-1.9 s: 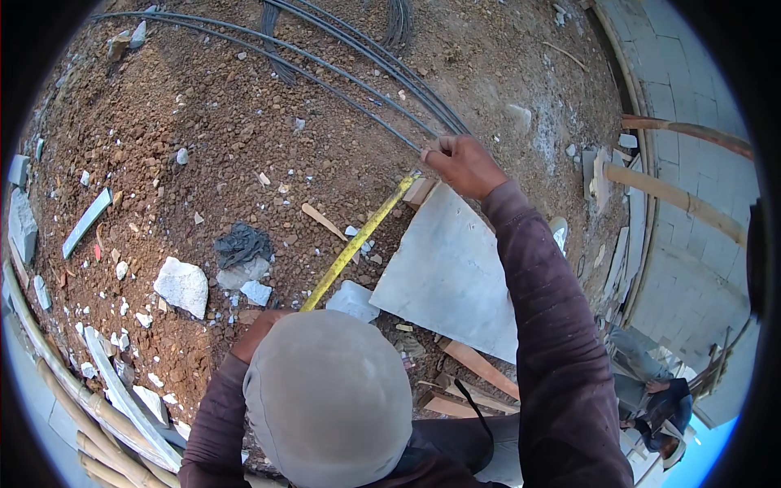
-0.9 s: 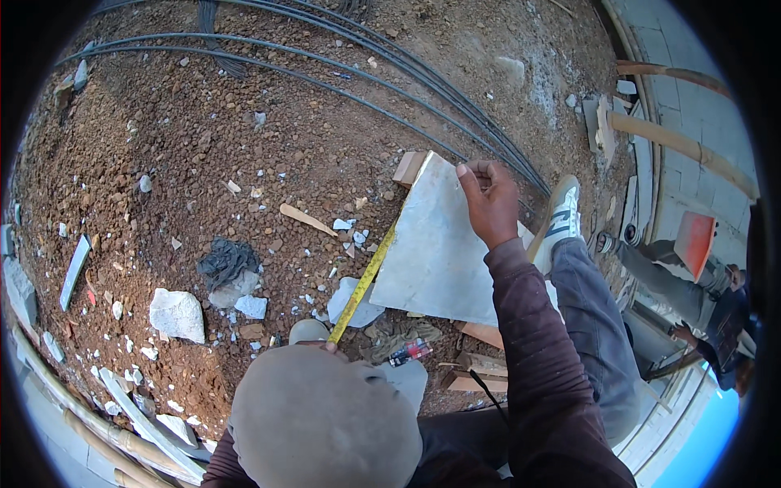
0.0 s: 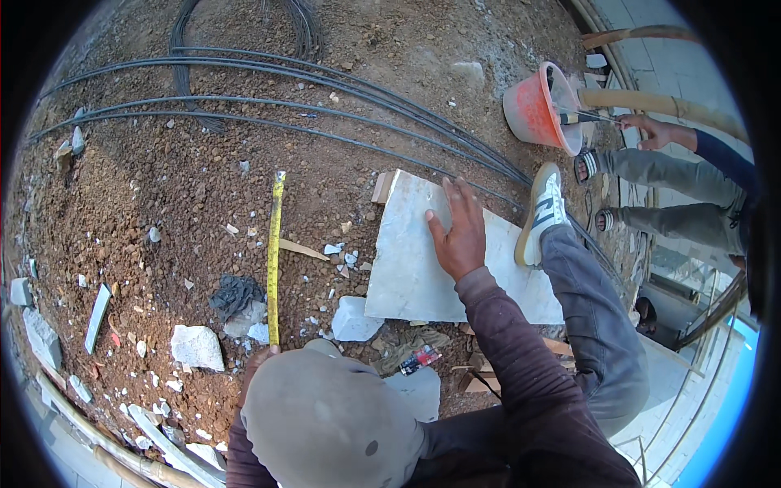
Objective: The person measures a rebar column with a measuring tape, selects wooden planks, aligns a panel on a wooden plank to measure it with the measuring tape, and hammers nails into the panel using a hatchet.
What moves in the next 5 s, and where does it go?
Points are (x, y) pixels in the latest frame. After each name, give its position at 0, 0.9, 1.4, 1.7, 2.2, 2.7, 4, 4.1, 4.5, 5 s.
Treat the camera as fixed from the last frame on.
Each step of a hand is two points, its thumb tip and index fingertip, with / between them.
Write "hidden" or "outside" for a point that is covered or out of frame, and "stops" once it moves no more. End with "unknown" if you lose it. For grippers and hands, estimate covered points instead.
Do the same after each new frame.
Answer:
yellow tape measure: (273, 278) (337, 274) (361, 283) (354, 282) (354, 281) (370, 281) (361, 309) stops
left hand: (282, 346)/(305, 352) (342, 320)/(361, 335) (345, 334)/(361, 349) (345, 337)/(358, 353) (351, 336)/(366, 353) (352, 339)/(370, 357) stops

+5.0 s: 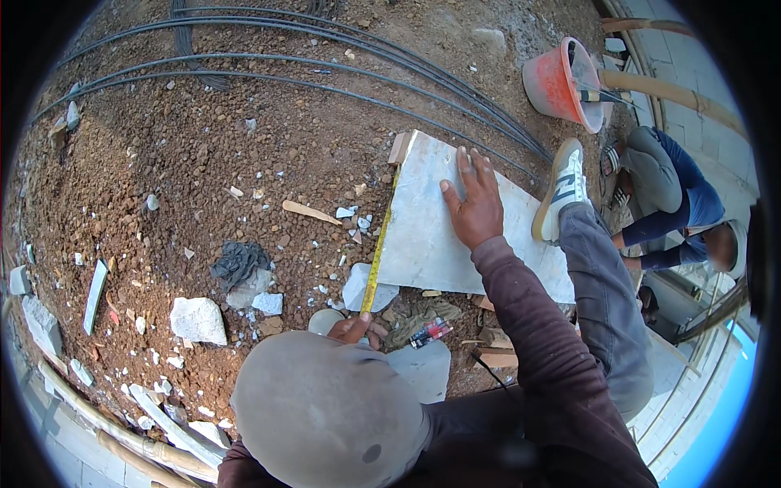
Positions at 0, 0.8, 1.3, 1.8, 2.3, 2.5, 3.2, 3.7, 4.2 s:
yellow tape measure: (372, 276) (371, 275) (294, 217) (284, 222) (273, 227) stops
long white panel: (458, 232) (458, 232) (458, 232) (458, 232) (458, 232) (522, 247) (513, 234) (522, 250) (525, 251)
left hand: (367, 310)/(380, 331) (364, 310)/(377, 331) (299, 257)/(306, 262) (306, 201)/(299, 200) (365, 151)/(354, 140) (384, 139)/(370, 133) (384, 132)/(379, 129) (367, 123)/(362, 121) (368, 123)/(364, 122)

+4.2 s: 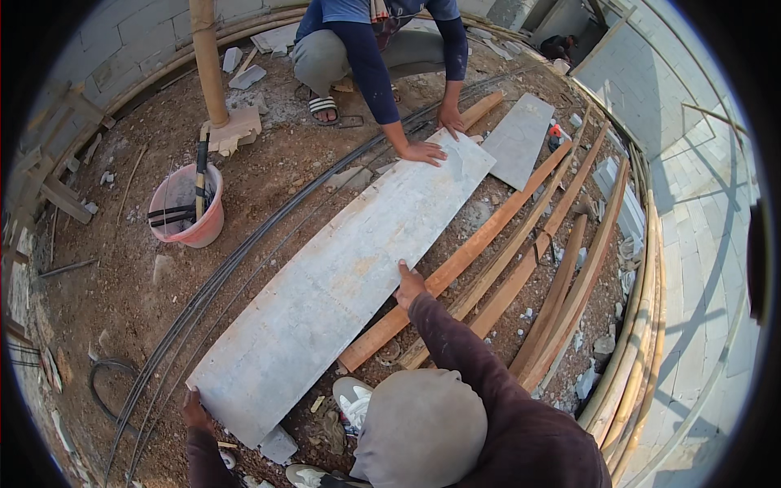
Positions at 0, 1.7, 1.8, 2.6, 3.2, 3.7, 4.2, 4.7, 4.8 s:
long white panel: (345, 278) (333, 284) (338, 282) (343, 280) (322, 308) (334, 287) (310, 314) (286, 341) (273, 352)
left hand: (191, 386)/(196, 381) (197, 399)/(199, 392) (198, 397)/(200, 391) (200, 394)/(203, 390) (202, 394)/(203, 392) (203, 392)/(206, 388) (205, 393)/(207, 390) (196, 398)/(198, 401) (179, 416)/(177, 420)
right hand: (399, 257)/(394, 259) (408, 259)/(402, 262) (409, 259)/(403, 262) (409, 259)/(403, 262) (409, 258)/(402, 261) (418, 253)/(433, 251) (281, 323)/(265, 307) (287, 314)/(269, 300) (284, 316)/(265, 302)

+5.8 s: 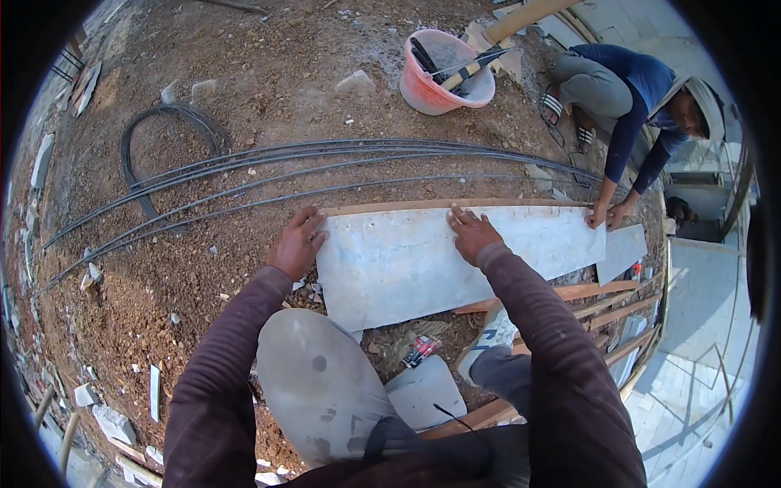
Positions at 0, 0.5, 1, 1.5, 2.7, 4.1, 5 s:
yellow tape measure: (254, 314) (254, 314) (254, 314) (266, 310) (274, 312) (308, 310) (240, 400)
long white panel: (451, 259) (426, 261) (383, 272) (361, 281) (330, 289) (384, 277) (386, 277)
left hand: (323, 236)/(322, 216) (327, 232)/(325, 215) (297, 245)/(288, 228) (281, 315)/(252, 299) (286, 404)/(306, 384) (312, 389)/(330, 391) (244, 416)/(261, 424)
right hand: (456, 237)/(449, 213) (446, 225)/(446, 206) (335, 221)/(341, 201) (332, 208)/(334, 184) (277, 221)/(288, 210) (320, 218)/(339, 193) (317, 214)/(332, 197)

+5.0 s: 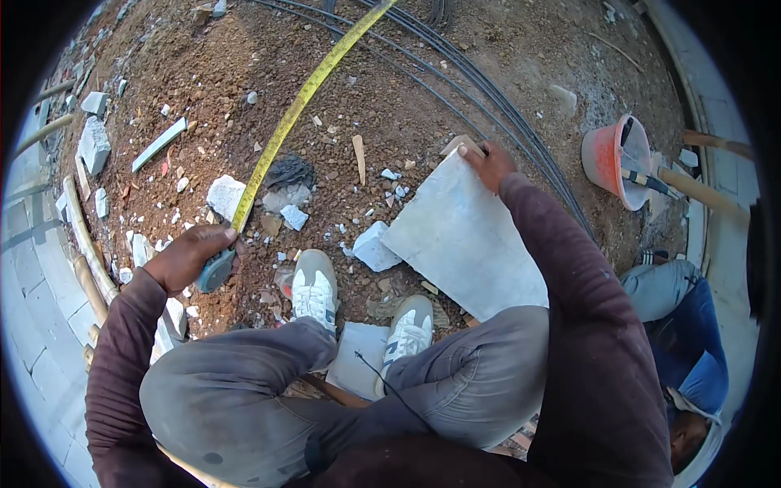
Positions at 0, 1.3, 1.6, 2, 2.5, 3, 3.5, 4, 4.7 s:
yellow tape measure: (244, 213) (334, 294) (334, 296) (336, 295) (336, 296) (330, 282) (306, 206) (327, 263) (356, 255)
long white panel: (470, 244) (461, 236) (456, 232) (455, 233) (454, 234) (456, 230) (551, 296) (452, 228) (451, 228)
left hand: (233, 231)/(238, 254) (320, 310)/(322, 321) (322, 310)/(322, 321) (325, 309)/(327, 320) (327, 309)/(329, 320) (314, 304)/(315, 315) (281, 236)/(283, 246) (308, 291)/(309, 297) (341, 277)/(340, 290)
right hand: (459, 147)/(475, 148) (465, 148)/(475, 150) (466, 148)/(475, 152) (467, 147)/(475, 151) (470, 147)/(478, 152) (463, 148)/(478, 150) (439, 145)/(459, 139) (451, 147)/(468, 142) (459, 148)/(472, 150)

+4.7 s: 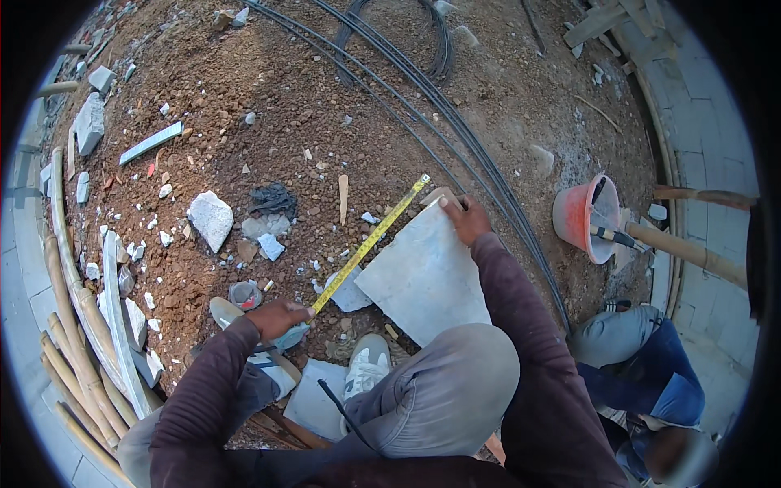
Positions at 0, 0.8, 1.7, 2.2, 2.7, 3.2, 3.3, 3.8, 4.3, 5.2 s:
yellow tape measure: (328, 292) (321, 234) (336, 268) (333, 269) (311, 199) (345, 173) (355, 167) (386, 186) hidden hidden
long white panel: (425, 274) (482, 321) (475, 316) (473, 312) (490, 343) (489, 343) (487, 337) (491, 336) (485, 344) (464, 326)
left hand: (310, 312)/(307, 324) (304, 260)/(299, 273) (313, 295)/(302, 299) (308, 297)/(302, 300) (309, 234)/(295, 240) (348, 195)/(335, 203) (362, 189)/(351, 192) (401, 169)/(383, 141) (411, 196)/(409, 189) (408, 193)/(401, 190)
right hand: (440, 198)/(451, 202) (429, 195)/(449, 189) (426, 200)/(441, 192) (425, 199)/(439, 193) (425, 197)/(439, 192) (422, 196)/(434, 194) (420, 195)/(431, 192) (427, 201)/(439, 197) (425, 198)/(436, 195) (568, 235)/(563, 232)

